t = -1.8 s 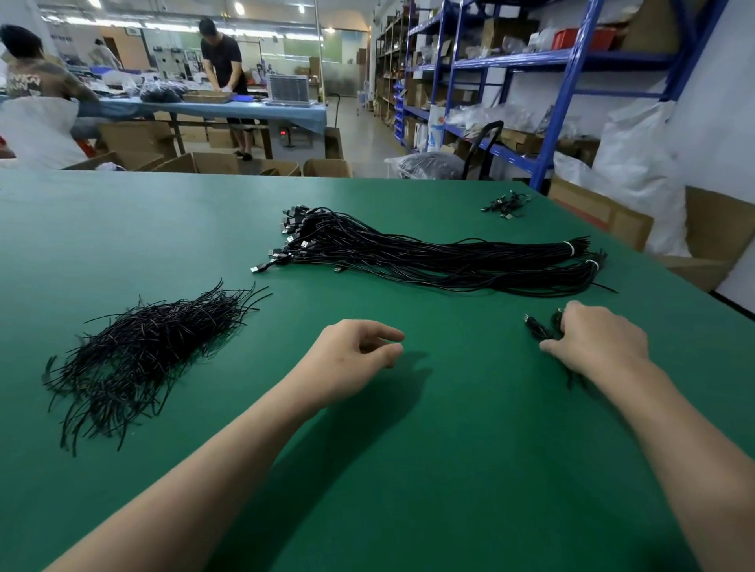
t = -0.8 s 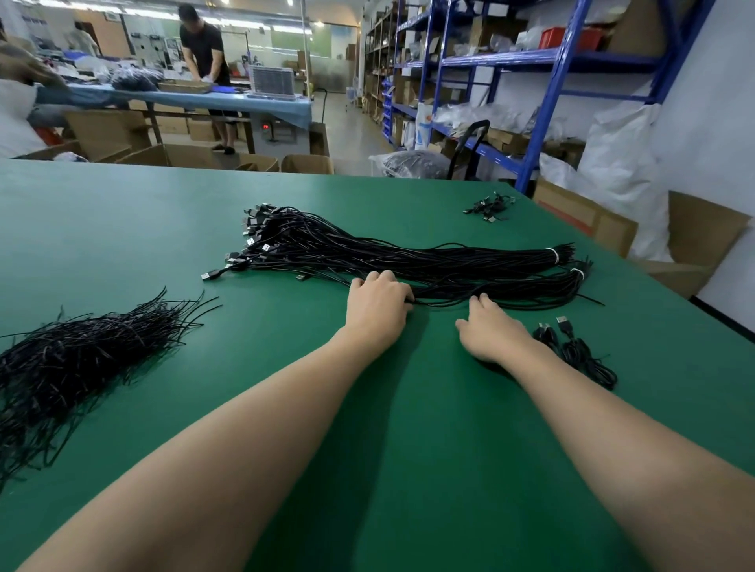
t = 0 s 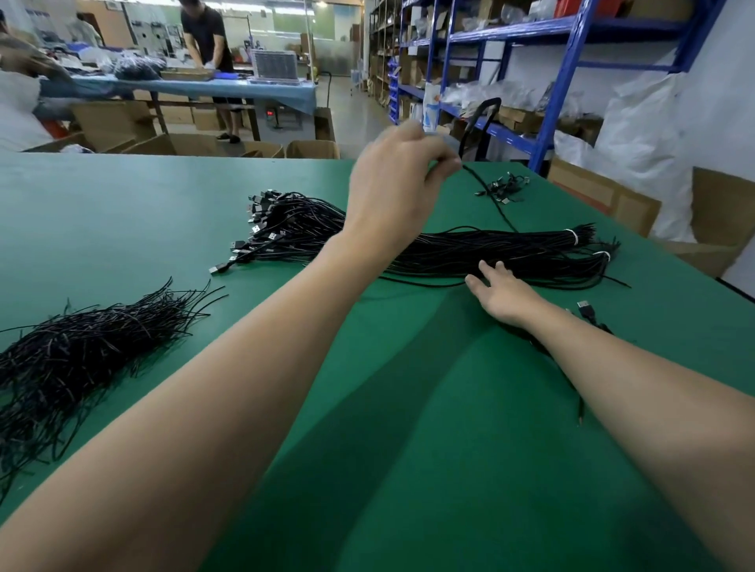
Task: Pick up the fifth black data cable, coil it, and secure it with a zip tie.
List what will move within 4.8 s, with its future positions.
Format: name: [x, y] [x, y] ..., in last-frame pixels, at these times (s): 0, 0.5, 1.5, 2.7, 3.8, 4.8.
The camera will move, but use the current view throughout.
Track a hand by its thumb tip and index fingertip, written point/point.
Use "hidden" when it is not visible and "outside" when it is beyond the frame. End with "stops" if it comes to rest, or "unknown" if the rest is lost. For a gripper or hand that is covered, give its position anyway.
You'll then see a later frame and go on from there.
black USB data cable: [460, 163] [370, 113] [191, 193] [439, 299] [378, 252] [366, 255]
left hand: [460, 154]/[452, 152] [349, 114]/[369, 131] [168, 135]/[164, 110] [412, 317]/[400, 331] [330, 198]/[326, 265] [374, 271]/[336, 299]
right hand: [466, 275]/[483, 260] [388, 266]/[392, 264] [293, 321]/[312, 377] [464, 199]/[438, 227] [383, 191]/[388, 268] [371, 240]/[375, 323]

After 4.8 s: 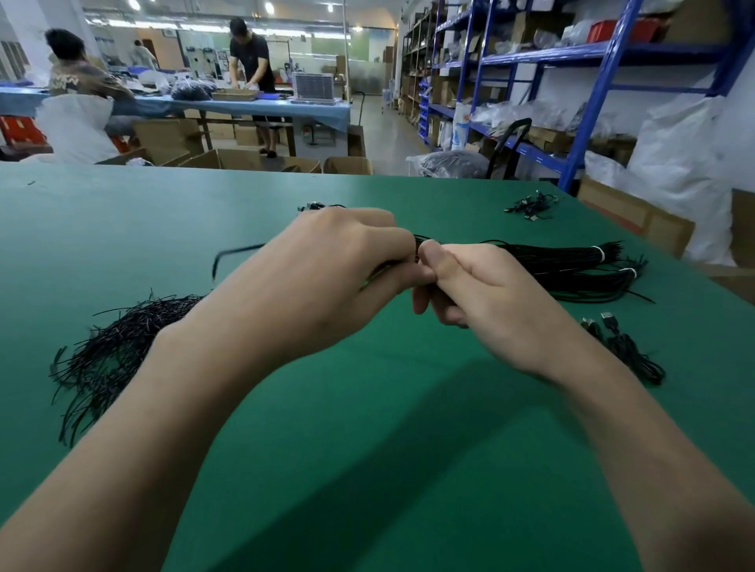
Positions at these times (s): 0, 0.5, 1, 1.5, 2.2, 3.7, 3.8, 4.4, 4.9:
black USB data cable: [422, 254] [450, 244] [472, 252] [422, 268] [417, 302] [420, 249] [436, 261] [457, 265] [494, 247]
left hand: [431, 265]/[399, 286] [424, 245]/[419, 279] [461, 305]/[458, 311] [423, 271]/[393, 274] [415, 302]/[411, 295] [412, 255]/[420, 269] [428, 268]/[437, 274] [453, 292]/[459, 308] [389, 240]/[394, 227]
right hand: [426, 242]/[425, 309] [481, 178]/[483, 221] [460, 216]/[447, 256] [416, 266]/[420, 315] [416, 305]/[419, 338] [466, 213]/[431, 272] [448, 220]/[397, 288] [443, 234]/[426, 276] [476, 219]/[461, 266]

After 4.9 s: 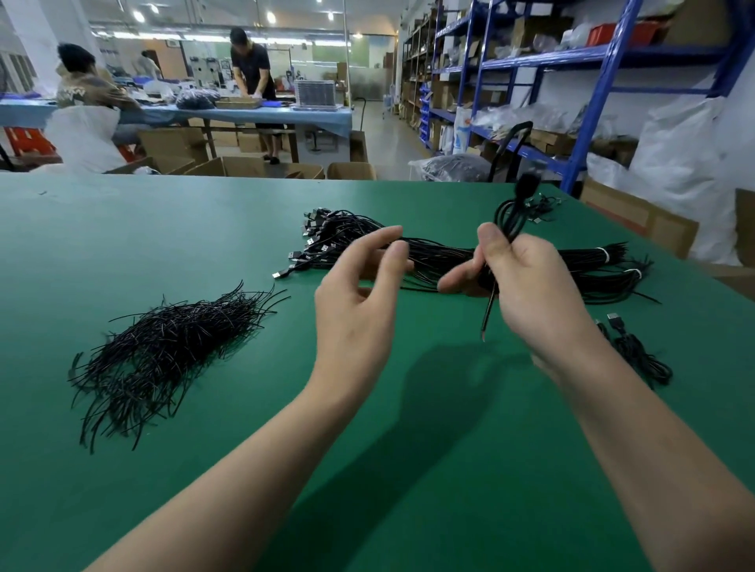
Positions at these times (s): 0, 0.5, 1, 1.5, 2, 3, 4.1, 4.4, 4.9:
black USB data cable: [501, 250] [418, 283] [413, 291] [420, 293] [410, 306] [393, 314] [404, 379] [405, 385] [410, 379]
black twist tie: hidden hidden hidden hidden hidden hidden [382, 390] [386, 411] [384, 416]
left hand: [399, 244]/[403, 232] [433, 253]/[414, 298] [410, 255]/[417, 283] [385, 259]/[400, 291] [268, 305]/[261, 315] [263, 311]/[256, 312] [369, 391]/[361, 382] [381, 400]/[368, 391] [365, 385]/[391, 380]
right hand: [483, 223]/[469, 269] [416, 284]/[424, 322] [408, 284]/[399, 320] [414, 291]/[414, 319] [396, 296]/[399, 323] [380, 304]/[384, 339] [397, 374]/[386, 405] [394, 379]/[386, 409] [399, 370]/[386, 402]

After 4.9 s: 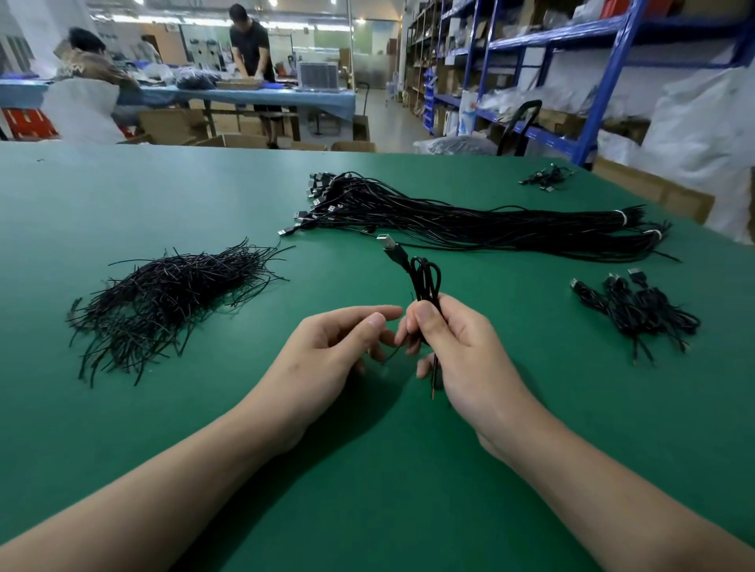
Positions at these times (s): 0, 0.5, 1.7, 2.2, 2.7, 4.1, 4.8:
black USB data cable: [428, 309] [398, 329] [402, 319] [407, 322] [406, 317] [401, 323] [386, 321]
black twist tie: [400, 347] [377, 336] [386, 337] [412, 312] [409, 309] [414, 320] [392, 309]
left hand: [379, 318]/[406, 314] [364, 305]/[371, 315] [389, 322]/[396, 317] [392, 335]/[403, 332] [385, 334]/[400, 319] [399, 330]/[398, 331] [385, 313]/[385, 319]
right hand: [416, 300]/[403, 332] [385, 327]/[381, 358] [395, 321]/[397, 355] [401, 323]/[397, 353] [398, 315]/[405, 351] [394, 344]/[358, 341] [385, 335]/[361, 347]

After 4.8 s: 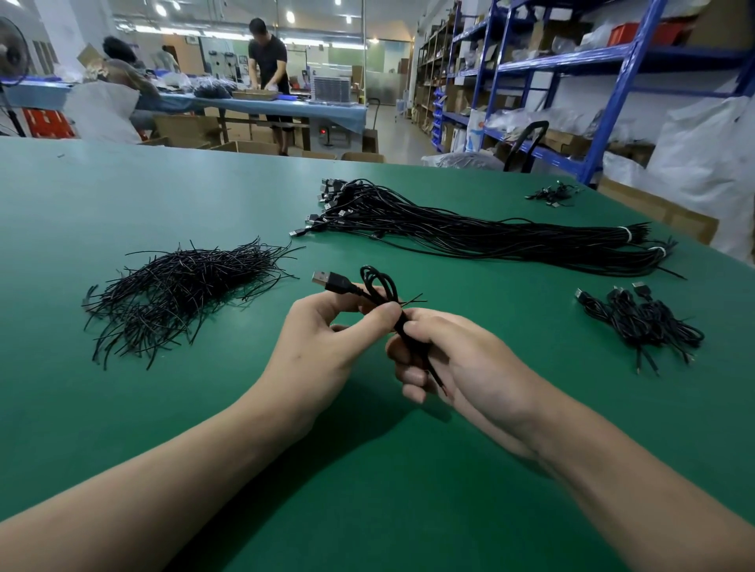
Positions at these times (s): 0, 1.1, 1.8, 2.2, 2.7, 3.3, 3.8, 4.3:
black USB data cable: [399, 316] [386, 311] [394, 319] [395, 326] [403, 331] [421, 308] [409, 326] [412, 311]
black twist tie: [406, 304] [396, 308] [401, 314] [406, 319] [408, 324] [411, 316] [414, 309] [418, 319]
left hand: [399, 307]/[398, 314] [391, 309]/[394, 319] [401, 315]/[416, 316] [403, 320]/[407, 336] [402, 324]/[417, 337] [404, 310]/[415, 290] [416, 305]/[419, 348] [416, 317]/[394, 318]
right hand: [398, 329]/[373, 341] [403, 317]/[408, 320] [410, 312]/[411, 324] [407, 317]/[417, 317] [410, 320]/[416, 329] [423, 313]/[427, 327] [419, 301]/[432, 332] [420, 316]/[430, 331]

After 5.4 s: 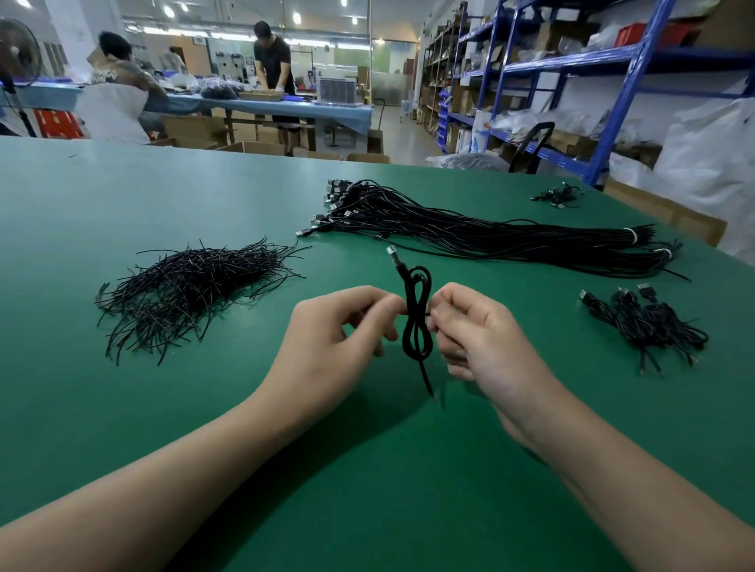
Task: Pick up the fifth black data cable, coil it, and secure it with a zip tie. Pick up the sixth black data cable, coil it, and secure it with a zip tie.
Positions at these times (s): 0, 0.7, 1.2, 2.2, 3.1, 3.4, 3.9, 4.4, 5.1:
black USB data cable: [416, 314] [413, 321] [415, 318] [413, 319] [548, 293] [610, 317] hidden hidden hidden
black USB data cable: hidden hidden hidden hidden hidden hidden [424, 243] [446, 254] [492, 196]
left hand: [397, 299]/[403, 324] [418, 319]/[400, 340] [414, 325]/[396, 327] [418, 320]/[402, 319] [387, 298]/[407, 323] [391, 302]/[410, 330] [418, 299]/[416, 290] [439, 258]/[441, 244] [486, 188]/[488, 183]
right hand: [430, 300]/[439, 335] [422, 308]/[437, 338] [420, 315]/[428, 337] [423, 325]/[428, 328] [551, 295]/[566, 328] [606, 302]/[644, 335] [545, 295]/[572, 306] [556, 302]/[574, 293] [557, 300]/[571, 293]

